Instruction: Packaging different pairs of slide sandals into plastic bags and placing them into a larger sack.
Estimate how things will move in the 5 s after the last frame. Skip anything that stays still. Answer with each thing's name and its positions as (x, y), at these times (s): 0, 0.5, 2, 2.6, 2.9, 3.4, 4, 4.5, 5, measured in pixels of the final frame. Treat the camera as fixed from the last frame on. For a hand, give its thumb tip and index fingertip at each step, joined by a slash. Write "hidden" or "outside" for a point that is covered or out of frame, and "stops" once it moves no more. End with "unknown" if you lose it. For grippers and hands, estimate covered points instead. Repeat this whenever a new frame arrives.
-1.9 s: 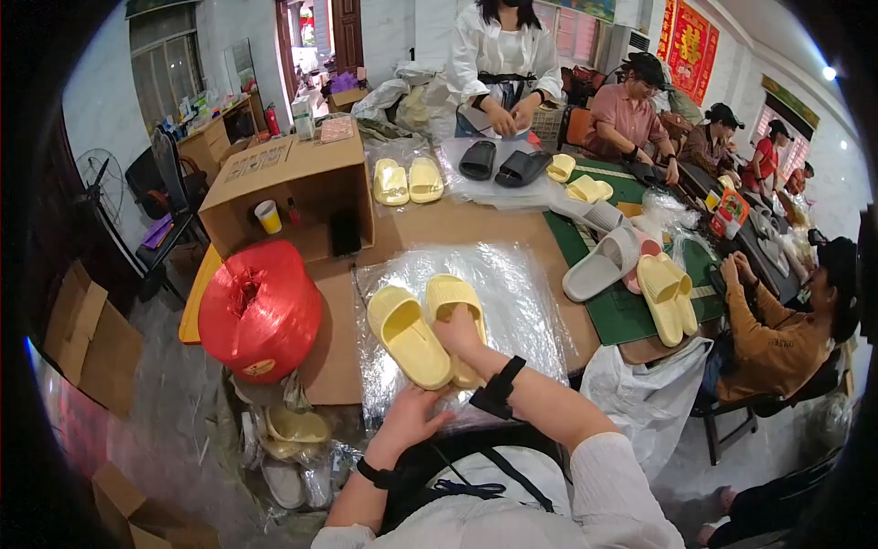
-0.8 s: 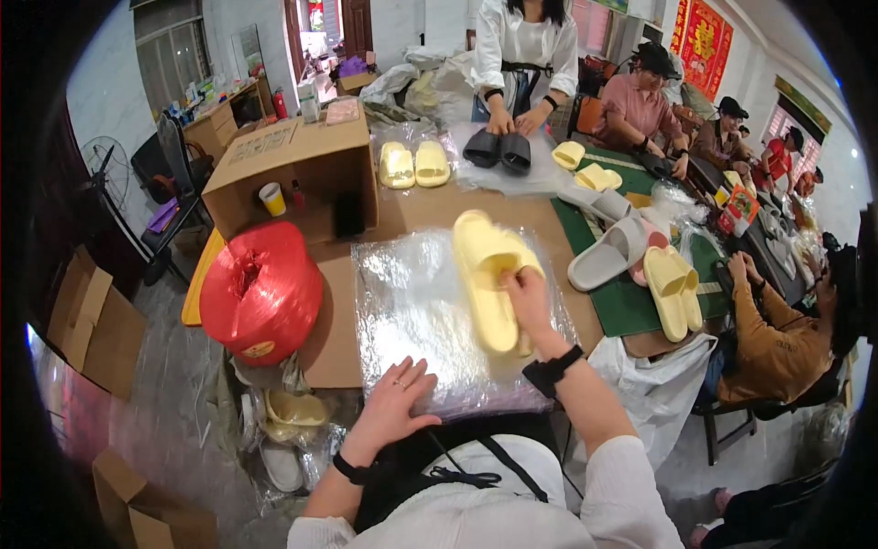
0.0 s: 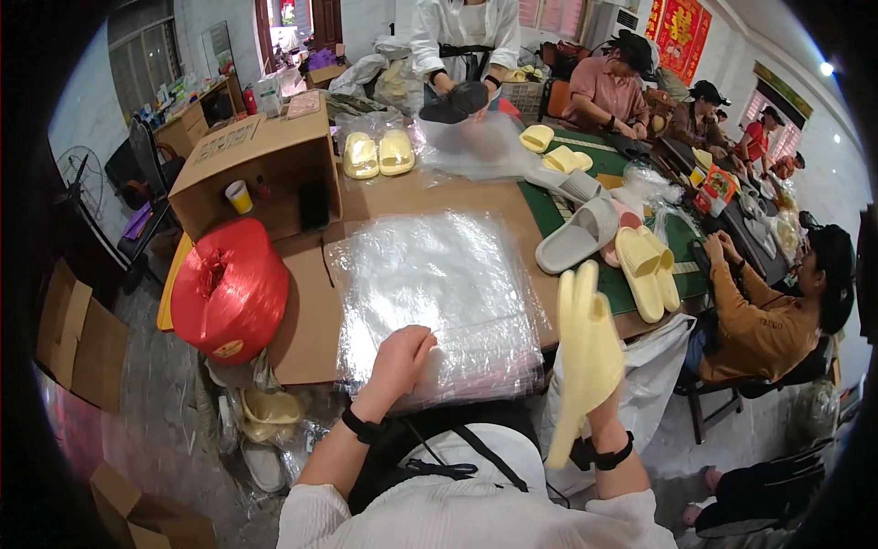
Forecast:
pair of yellow slide sandals: (586, 354) (571, 372) (459, 348) (437, 295) (437, 295) (438, 298) (434, 289) stops
clear plastic bag: (436, 302) (433, 301) (418, 295) (432, 301) (434, 311) (451, 308) (442, 301) stops
left hand: (433, 342)/(428, 340) (444, 368)/(440, 353) (460, 379)/(478, 369) (402, 375)/(409, 365) (355, 357)/(355, 377) (365, 376)/(369, 380) (369, 375)/(378, 368) (415, 389)/(416, 350) (407, 388)/(411, 353)
right hand: (575, 366)/(583, 341) (569, 378)/(572, 353) (469, 369)/(473, 366) (436, 359)/(442, 327) (537, 397)/(535, 398) (534, 353)/(531, 357) (527, 352)/(530, 342) (450, 388)/(451, 348) (488, 365)/(475, 375)

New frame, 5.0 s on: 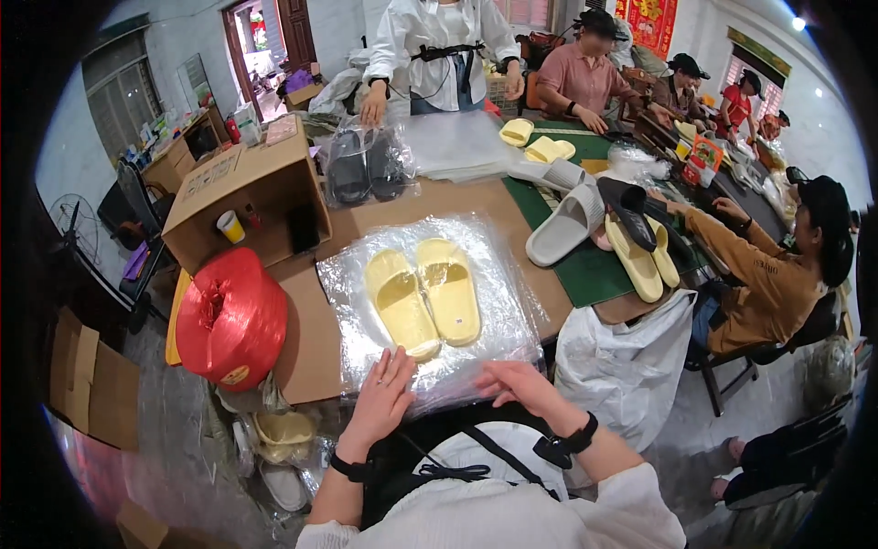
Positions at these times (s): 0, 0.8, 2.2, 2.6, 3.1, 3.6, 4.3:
pair of yellow slide sandals: (423, 295) (432, 325) (414, 314) (426, 299) (441, 284) (359, 342) (228, 497)
clear plastic bag: (429, 305) (417, 320) (414, 319) (422, 310) (434, 294) (350, 338) (240, 493)
left hand: (413, 395)/(412, 361) (405, 375)/(420, 369) (406, 360)/(421, 353) (396, 395)/(456, 424) (390, 407)/(448, 408) (392, 408)/(420, 385) (289, 548)/(279, 524)
right hand: (490, 364)/(479, 375) (478, 397)/(479, 369) (474, 329)/(465, 335) (483, 319)/(474, 318) (508, 360)/(513, 320) (449, 406)/(440, 381) (379, 476)/(355, 465)

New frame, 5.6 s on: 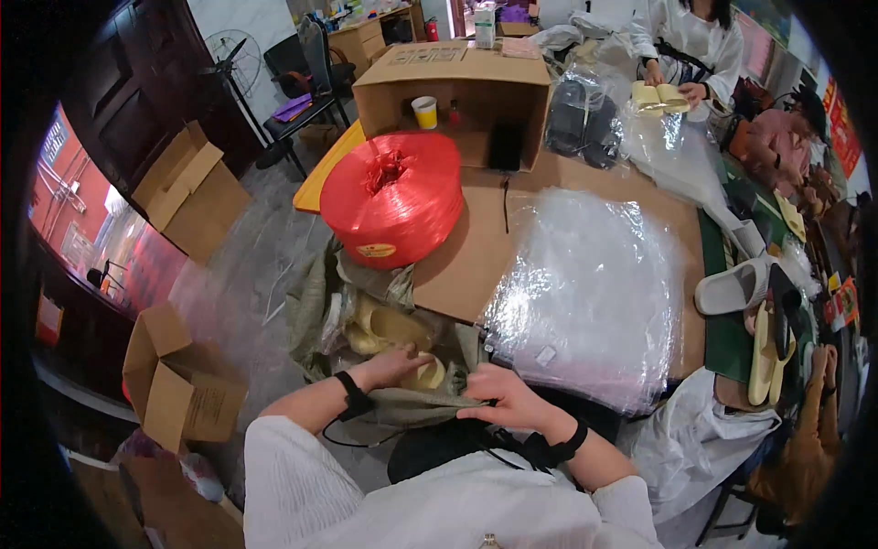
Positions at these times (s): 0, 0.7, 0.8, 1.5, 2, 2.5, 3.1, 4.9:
pair of black slide sandals: (783, 305) (783, 305) (783, 305) (781, 307) (826, 270) (612, 267) (559, 280) (593, 395)
clear plastic bag: (583, 295) (583, 295) (583, 295) (583, 295) (583, 295) (583, 295) (583, 295) (591, 278)
large olive green woven sack: (381, 350) (396, 345) (415, 347) (396, 351) stops
left hand: (402, 379)/(432, 357) (407, 405)/(416, 393) (400, 396)/(389, 397) (549, 383)/(575, 316) (555, 360)/(576, 330) (555, 364)/(569, 342) (560, 359)/(575, 328) (571, 325)/(584, 315)
right hand: (461, 417)/(472, 403) (486, 430)/(475, 402) (517, 438)/(506, 404) (758, 338)/(776, 331) (809, 335)/(825, 328) (637, 327)/(656, 296) (507, 342)/(513, 305) (604, 405)/(615, 405)

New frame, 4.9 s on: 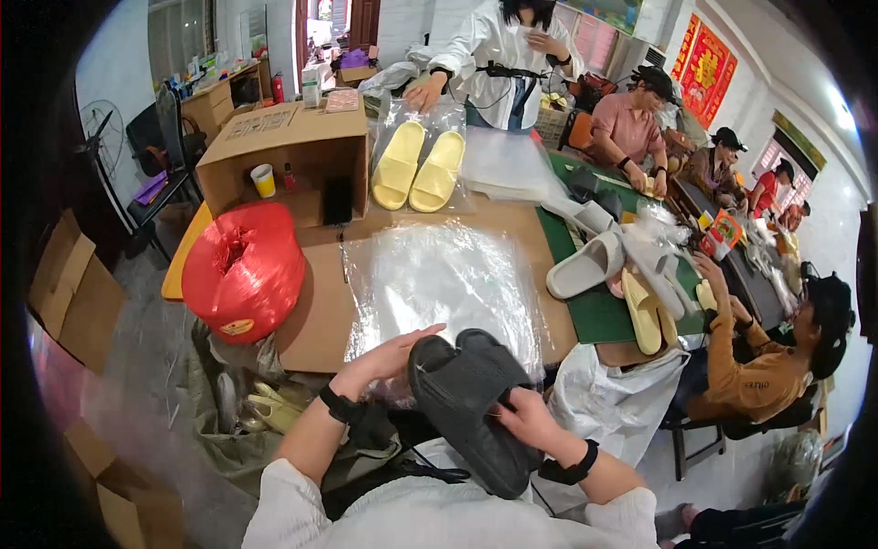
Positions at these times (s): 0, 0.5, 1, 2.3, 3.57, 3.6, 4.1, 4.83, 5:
pair of black slide sandals: (473, 405) (473, 375) (441, 289) (438, 298) (443, 312) stops
left hand: (430, 350)/(442, 337) (465, 373)/(484, 346) (443, 371)/(470, 353) (369, 372)/(366, 338) (359, 360)/(359, 362) (359, 358)/(359, 360) (363, 353)/(360, 347) (398, 351)/(370, 322) (409, 351)/(381, 329)
right hand: (489, 409)/(502, 406) (475, 386)/(488, 385) (432, 293)/(444, 300) (469, 357)/(482, 327) (519, 352)/(512, 353) (518, 349)/(512, 348) (437, 385)/(432, 354) (477, 348)/(504, 324) (475, 348)/(500, 329)

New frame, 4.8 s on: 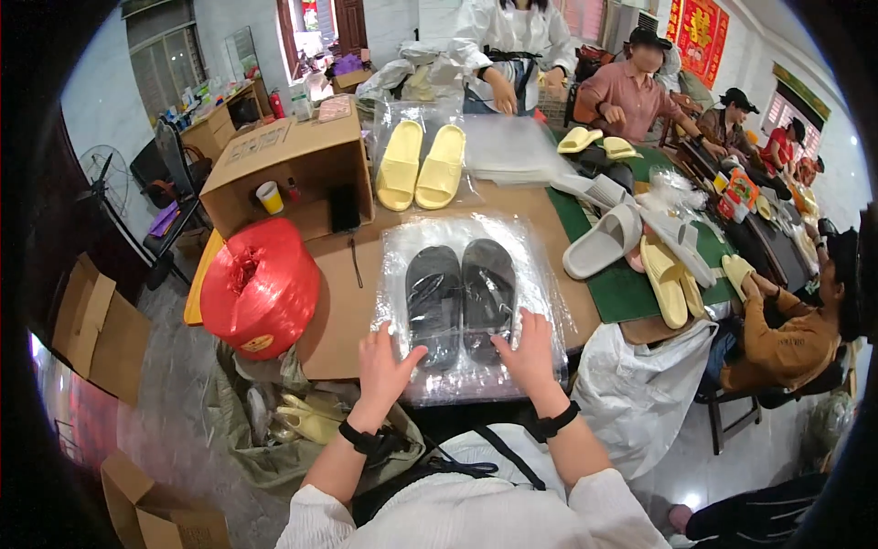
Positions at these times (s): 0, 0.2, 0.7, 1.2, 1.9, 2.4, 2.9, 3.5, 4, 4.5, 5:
pair of black slide sandals: (461, 302) (457, 300) (451, 298) (449, 304) (260, 434) (319, 456) (303, 453) stops
pair of light grey slide sandals: (602, 231) (602, 231) (602, 231) (602, 231) (602, 231) (602, 231) (602, 231) (591, 227) (606, 213) (487, 294) (479, 319)
clear plastic bag: (465, 299) (461, 298) (453, 298) (440, 305) (234, 432) (314, 453) (303, 453) stops
left hand: (417, 349)/(388, 323) (428, 347)/(400, 328) (416, 353)/(408, 328) (440, 401)/(433, 366) (251, 475)/(243, 444) (302, 463)/(310, 453) (285, 459)/(285, 438) (426, 453)/(433, 403) (441, 399)/(437, 364) stops
right hand: (497, 338)/(522, 311) (495, 337)/(518, 316) (492, 350)/(510, 327) (484, 365)/(487, 364) (383, 492)/(371, 488) (380, 502)/(366, 504) (413, 428)/(402, 410) (599, 252)/(611, 259) (640, 221)/(645, 218) (541, 262)/(543, 259) (513, 316)/(530, 298)

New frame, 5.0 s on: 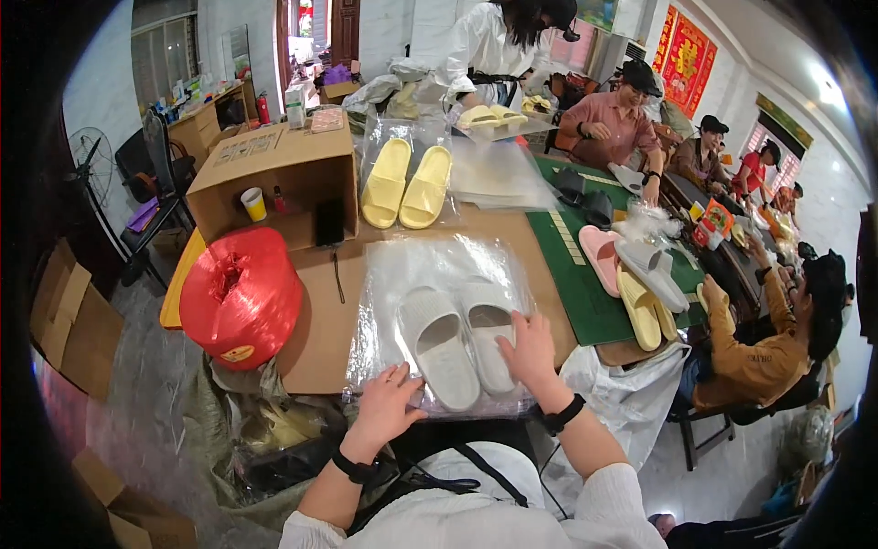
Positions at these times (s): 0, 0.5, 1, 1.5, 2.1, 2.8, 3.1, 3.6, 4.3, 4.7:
pair of light grey slide sandals: (464, 340) (471, 331) (601, 366) (548, 403) (499, 395) (456, 330) (437, 311) (441, 315) (441, 315) (447, 307)
left hand: (424, 415)/(421, 383) (420, 415)/(423, 384) (436, 394)/(440, 378) (434, 369)/(433, 365) (460, 401)/(482, 384) (467, 417)/(492, 403) (450, 417)/(472, 418) (369, 384)/(376, 378) (373, 393)/(375, 398) (368, 379)/(375, 370)
right hand: (497, 338)/(514, 322) (473, 326)/(483, 328) (598, 374)/(602, 356) (553, 416)/(556, 398) (502, 409)/(511, 402) (456, 346)/(467, 344) (433, 325)/(441, 319) (435, 408)/(441, 395) (522, 377)/(522, 384) (539, 349)/(536, 351)

